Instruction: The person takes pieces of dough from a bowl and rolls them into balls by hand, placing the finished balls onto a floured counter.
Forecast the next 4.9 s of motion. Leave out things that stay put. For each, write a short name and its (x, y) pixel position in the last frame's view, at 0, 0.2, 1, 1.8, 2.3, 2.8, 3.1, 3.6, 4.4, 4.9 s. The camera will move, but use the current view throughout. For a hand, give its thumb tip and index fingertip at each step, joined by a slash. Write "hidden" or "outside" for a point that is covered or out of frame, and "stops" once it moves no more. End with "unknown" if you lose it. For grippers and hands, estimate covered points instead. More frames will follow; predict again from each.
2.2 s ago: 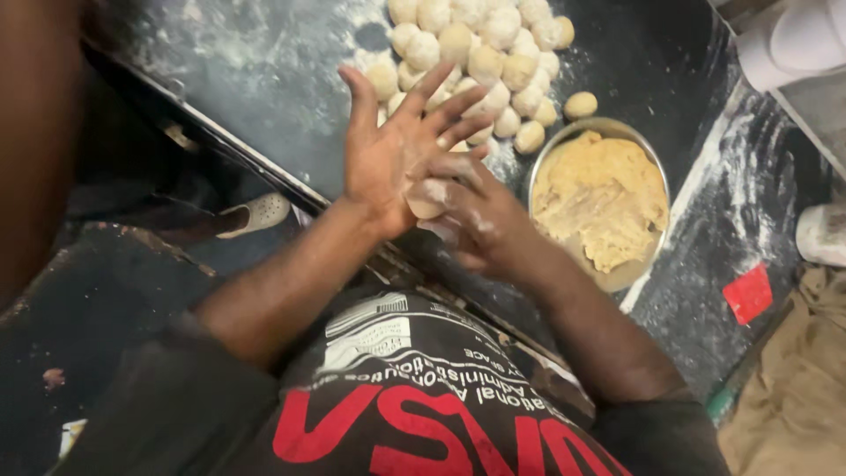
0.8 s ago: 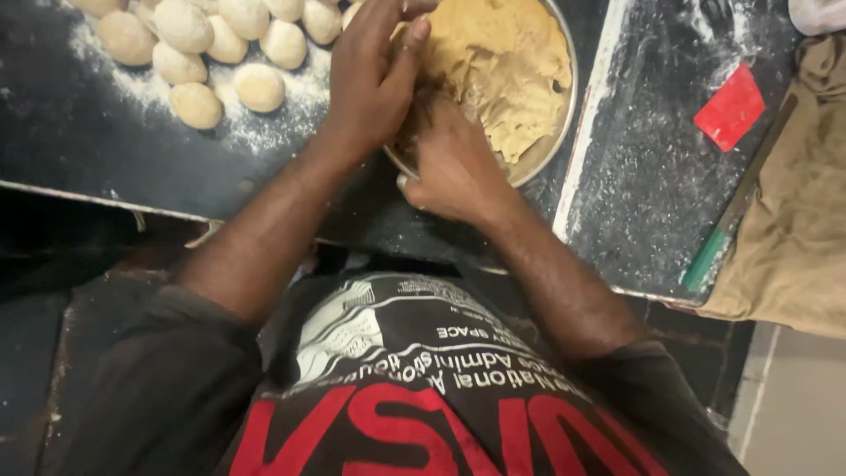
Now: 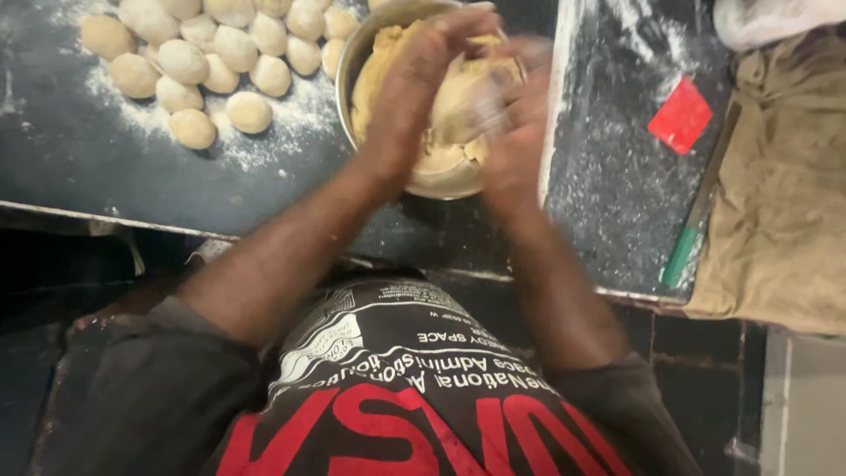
dough ball: (460, 103) (469, 147) (430, 153) (425, 244) (351, 138) (435, 207) (387, 192) (420, 134) (394, 32) (222, 14)
left hand: (432, 55)/(478, 41) (447, 72)/(503, 46) (413, 71)/(470, 55) (435, 268)/(436, 266) (335, 92)/(357, 99) (361, 86)/(462, 41) (264, 38)/outside (290, 47)/outside (233, 58)/(263, 65) (259, 69)/(260, 55)
right hand: (489, 115)/(501, 85) (445, 139)/(450, 116) (378, 183)/(425, 117) (451, 266)/(447, 247) (464, 139)/(465, 116) (414, 177)/(434, 162) (342, 232)/(394, 184) (359, 151)/(398, 142) (351, 47)/outside (572, 83)/(566, 97)

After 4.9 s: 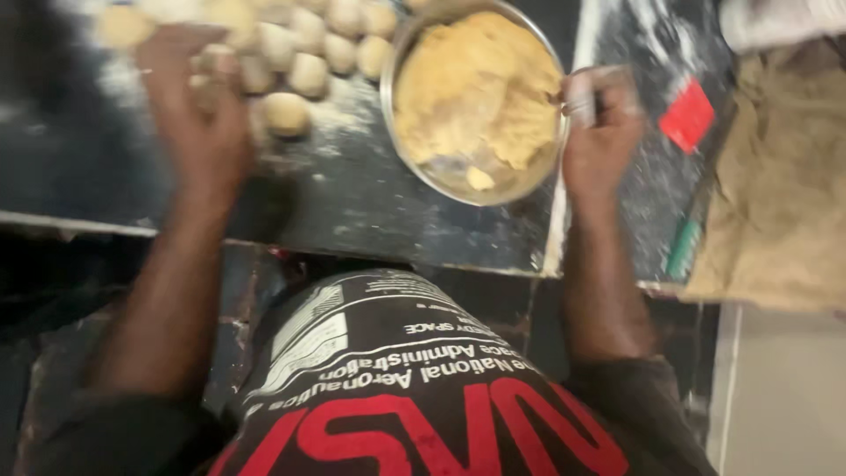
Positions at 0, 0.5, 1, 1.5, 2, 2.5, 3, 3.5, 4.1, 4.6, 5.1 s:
steel bowl of dough: (476, 100) (465, 116) (442, 127) (458, 118) (444, 134) stops
dough ball: hidden hidden (455, 193) (566, 118) (485, 120) (440, 143) (424, 148) (320, 102) (447, 170) (459, 128) (392, 167)
left hand: (236, 68)/(237, 52) (379, 90)/(358, 37) (357, 71)/(345, 28) (367, 52)/(359, 29) (443, 86)/(502, 33) (416, 50)/(467, 14) (444, 155)/(461, 128) (313, 66)/(348, 93) (386, 80)/(471, 18) (326, 65)/outside (236, 30)/outside
right hand: (571, 81)/(565, 95) (474, 192)/(508, 125) (445, 211)/(464, 199) (625, 131)/(576, 118) (483, 95)/(490, 87) (399, 170)/(427, 90) (441, 180)/(440, 153) (495, 193)/(492, 166) (432, 174)/(433, 154) (420, 125)/(459, 93) (368, 183)/(390, 183)

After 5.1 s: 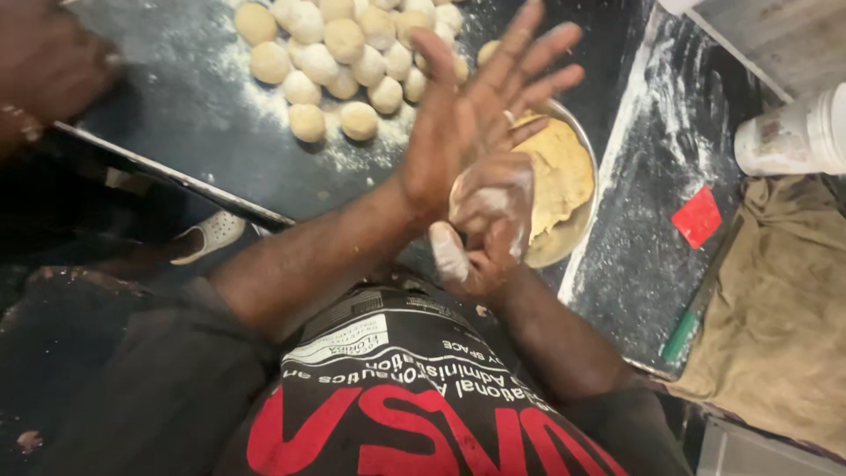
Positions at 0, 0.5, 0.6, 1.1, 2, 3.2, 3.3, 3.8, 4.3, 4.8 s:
steel bowl of dough: (518, 182) (518, 182) (518, 182) (518, 182) (554, 188) (546, 182) (556, 177) (556, 187) stops
dough ball: (463, 194) (483, 178) (450, 188) (464, 95) (418, 115) stops
dough ball: hidden hidden hidden hidden hidden (519, 221) (559, 209) (512, 219) (550, 205) (491, 170)
left hand: (415, 56)/(540, 26) (401, 88)/(514, 79) (393, 75)/(507, 75) (426, 124)/(427, 94) (454, 140)/(479, 107) (468, 126)/(478, 116) (492, 120)/(496, 114) (514, 100)/(609, 70) (485, 102)/(591, 87) (490, 127)/(535, 131)
right hand: (456, 196)/(478, 200) (451, 161)/(487, 129) (419, 192)/(448, 162) (472, 128)/(492, 109) (517, 275)/(521, 217) (550, 202)/(535, 203) (612, 185)/(583, 191) (498, 226)/(525, 218) (527, 170)/(563, 160) (490, 197)/(534, 164)

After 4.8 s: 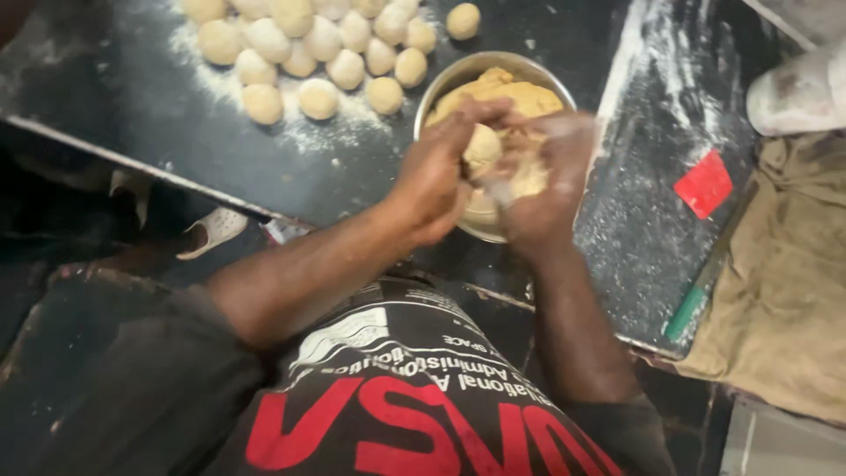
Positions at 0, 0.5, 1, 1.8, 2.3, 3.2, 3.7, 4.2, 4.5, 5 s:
steel bowl of dough: (497, 147) (497, 147) (497, 147) (497, 147) (497, 147) (497, 147) (497, 147) (497, 147) (550, 139) (520, 148)
dough ball: (481, 148) (461, 244) (423, 155) (478, 208) (507, 170) (509, 157) (371, 114) stops
left hand: (469, 100)/(519, 101) (478, 271)/(477, 271) (426, 119)/(442, 126) (446, 73)/(559, 35) (434, 75)/(548, 51) (342, 103)/(373, 113) (379, 147)/(387, 105) (452, 133)/(442, 90) (448, 124)/(453, 77) (445, 115)/(449, 72)
right hand: (475, 173)/(518, 134) (479, 259)/(481, 243) (503, 172)/(526, 165) (472, 186)/(506, 174) (476, 186)/(513, 158) (492, 187)/(560, 134) (526, 146)/(526, 141) (573, 217)/(588, 195) (517, 205)/(562, 177) (499, 232)/(519, 221)

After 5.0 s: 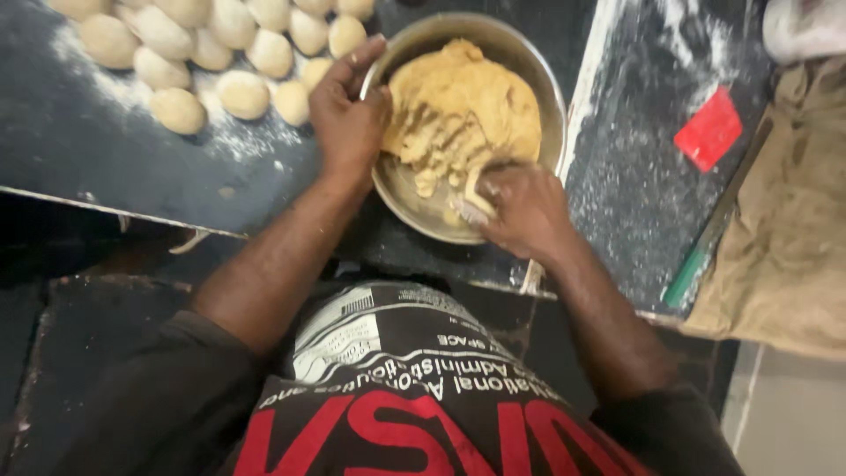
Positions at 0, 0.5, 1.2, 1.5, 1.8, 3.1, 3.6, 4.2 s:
steel bowl of dough: (463, 128) (469, 132) (457, 177) stops
dough ball: (481, 192) (691, 160) (482, 163) (491, 191) (462, 208) (394, 182) (420, 239) (423, 246)
left hand: (384, 94)/(378, 41) (384, 98)/(388, 51) (453, 109)/(525, 49) (412, 145)/(518, 45) (373, 110)/(502, 9) (387, 134)/(415, 145) (343, 119)/(486, 71) (320, 125)/outside
right hand: (466, 214)/(486, 198) (724, 171)/(688, 134) (470, 146)/(494, 125) (476, 119)/(523, 128) (423, 204)/(470, 181) (455, 199)/(470, 177) (417, 226)/(434, 192) (377, 267)/(424, 251)

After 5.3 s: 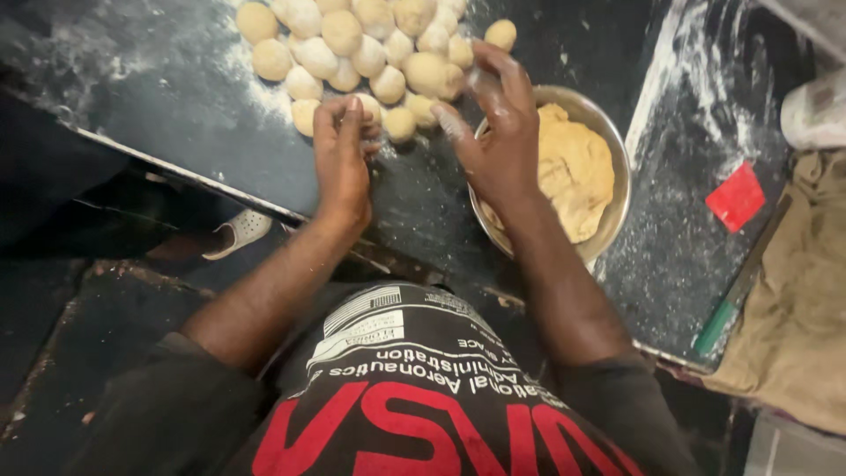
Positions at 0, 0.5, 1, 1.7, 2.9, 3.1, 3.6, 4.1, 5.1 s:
steel bowl of dough: (550, 178) (550, 178) (526, 181) (515, 163) (527, 174) stops
dough ball: (427, 73) (373, 79) stops
dough ball: hidden hidden (476, 185) (639, 243) (481, 223) (483, 217) (525, 179) (490, 173) hidden
left hand: (360, 104)/(367, 102) (442, 144)/(440, 116) (460, 133)/(474, 94) (450, 125)/(457, 89) (431, 87)/(554, 44) (448, 106)/(569, 78) (447, 99)/(554, 93) (468, 106)/(532, 132) (460, 143)/(461, 116)
right hand: (461, 114)/(478, 86) (511, 251)/(539, 195) (449, 235)/(478, 180) (689, 212)/(649, 225) (495, 224)/(516, 194) (483, 208)/(508, 185) (525, 132)/(548, 124) (452, 176)/(476, 165) (447, 227)/(460, 201)

